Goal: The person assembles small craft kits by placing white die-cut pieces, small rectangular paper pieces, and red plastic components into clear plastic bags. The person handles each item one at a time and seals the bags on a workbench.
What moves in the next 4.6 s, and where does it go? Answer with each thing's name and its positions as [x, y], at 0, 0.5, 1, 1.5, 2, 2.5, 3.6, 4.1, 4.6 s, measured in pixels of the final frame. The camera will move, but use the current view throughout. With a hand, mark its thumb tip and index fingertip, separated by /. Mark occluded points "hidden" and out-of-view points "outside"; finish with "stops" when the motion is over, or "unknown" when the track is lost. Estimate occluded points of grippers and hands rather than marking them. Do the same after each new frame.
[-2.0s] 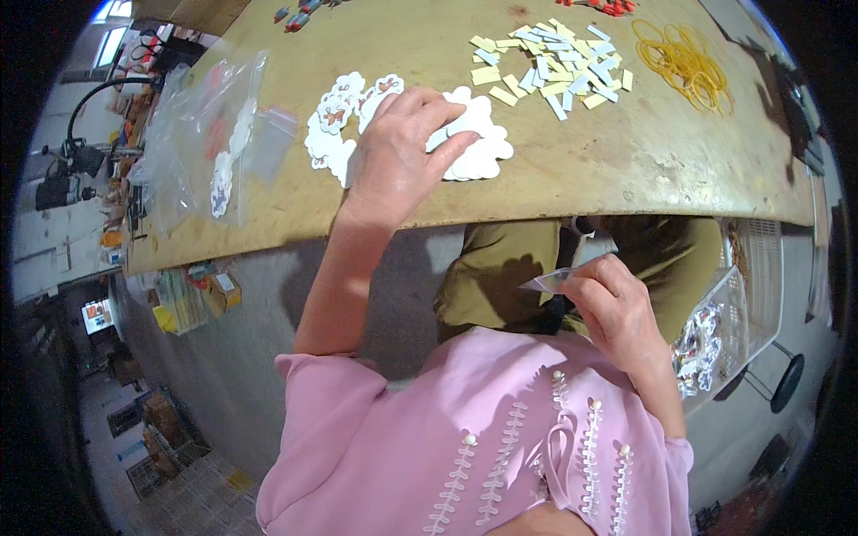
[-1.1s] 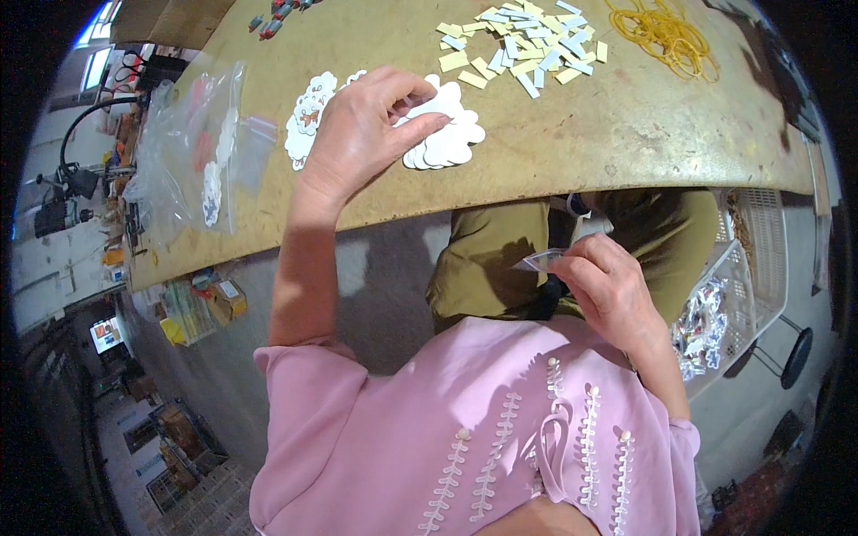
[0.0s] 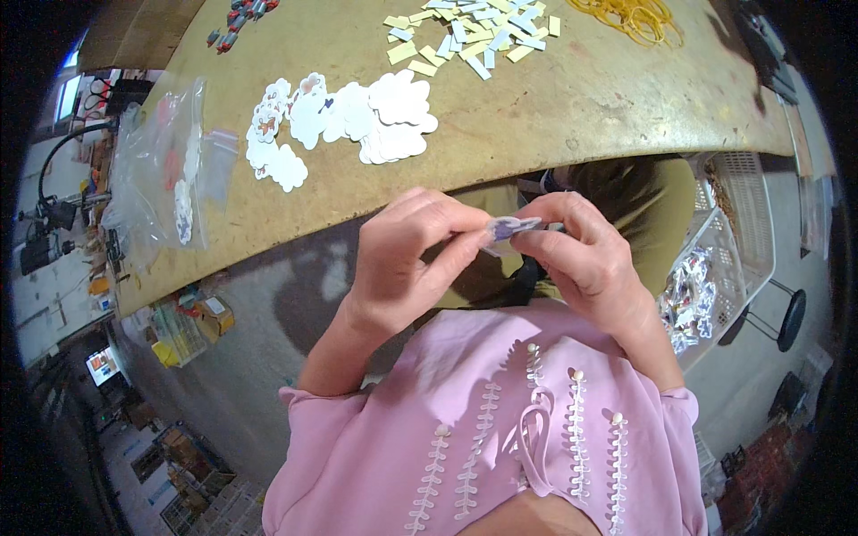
small clear zip bag: [515, 237] [514, 246] [507, 238] [497, 240] [523, 242] [505, 258] [548, 208] [530, 214] [545, 217]
small white die-cut piece: hidden hidden hidden [325, 199] [514, 237] hidden hidden hidden hidden
left hand: [479, 234]/[480, 221] [496, 247]/[504, 231] [315, 191]/[288, 156] [326, 211]/[322, 200] [494, 245]/[498, 233] [487, 237]/[492, 227] [538, 207]/[545, 180] [426, 93]/[424, 84] outside
right hand: [532, 257]/[521, 240] [534, 248]/[525, 235] [538, 246]/[535, 238] [530, 260]/[527, 245] [521, 272]/[508, 247] [528, 279]/[518, 262] [548, 238]/[545, 210] [555, 248]/[547, 218] [570, 251]/[562, 229]

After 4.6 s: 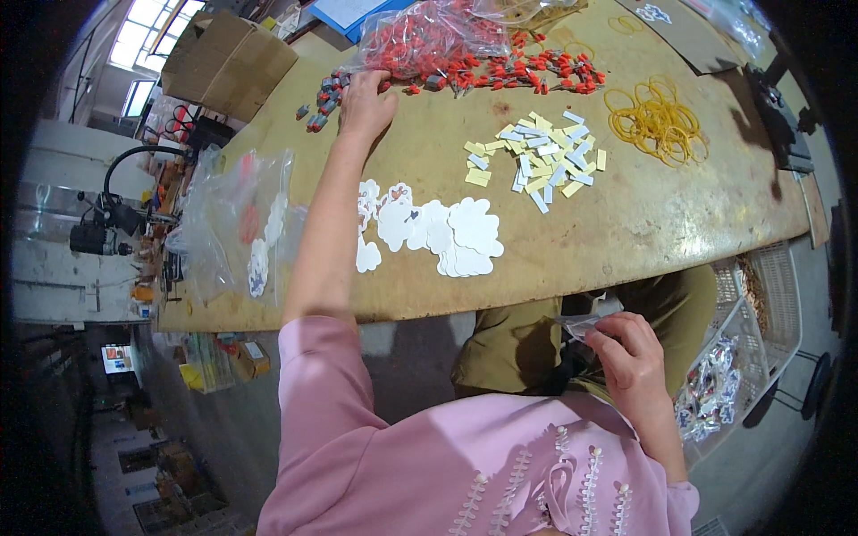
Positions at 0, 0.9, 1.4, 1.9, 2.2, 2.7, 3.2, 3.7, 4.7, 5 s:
small clear zip bag: [581, 326] [579, 305] [594, 322] [577, 336] [589, 333] [600, 321] [607, 323] [591, 329] [589, 334] [589, 340]
red and gray plastic component: hidden [523, 192] [590, 314] hidden hidden hidden hidden hidden hidden hidden
yellow rubber band: hidden hidden hidden hidden hidden [554, 78] [625, 306] hidden hidden hidden
left hand: [386, 92]/[382, 76] [517, 200]/[526, 183] [578, 323]/[596, 291] [594, 177]/[598, 171] [619, 137]/[618, 121] [555, 68]/[553, 67] [611, 314]/[620, 300] [555, 336]/[573, 326] [570, 326]/[571, 324] [567, 320]/[568, 319]
right hand: [598, 355]/[593, 336] [594, 338]/[593, 315] [579, 347]/[581, 323] [594, 361]/[592, 345] [599, 360]/[598, 345] [612, 345]/[612, 335] [607, 337]/[608, 322] [590, 354]/[591, 339] [603, 341]/[608, 330] [615, 331]/[611, 320]

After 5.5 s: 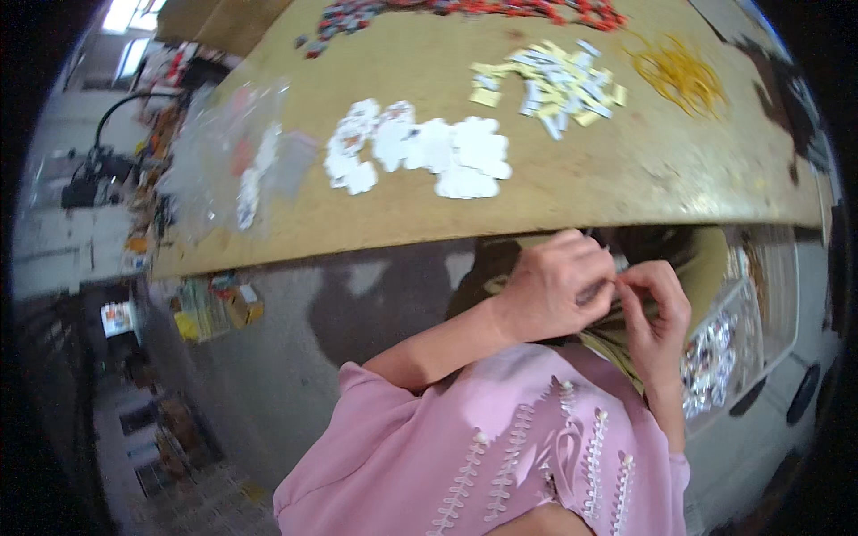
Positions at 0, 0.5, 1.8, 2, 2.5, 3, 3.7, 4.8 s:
small clear zip bag: [618, 268] [673, 292] hidden hidden hidden hidden hidden hidden
small clear zip bag: hidden hidden [585, 268] [605, 252] [613, 258] [601, 260] [596, 266] [585, 276]
left hand: [601, 283]/[598, 279] [510, 234]/[504, 233] [570, 257]/[570, 247] [586, 276]/[592, 257] [583, 281]/[586, 277] [579, 281]/[576, 280] [585, 307]/[581, 299] [461, 141]/[462, 132]
right hand: [620, 286]/[623, 283] [710, 285]/[708, 278] [592, 280]/[589, 289] [607, 275]/[605, 285] [595, 280]/[599, 295] [594, 289]/[603, 307] [619, 274]/[612, 293] [601, 305]/[592, 284]

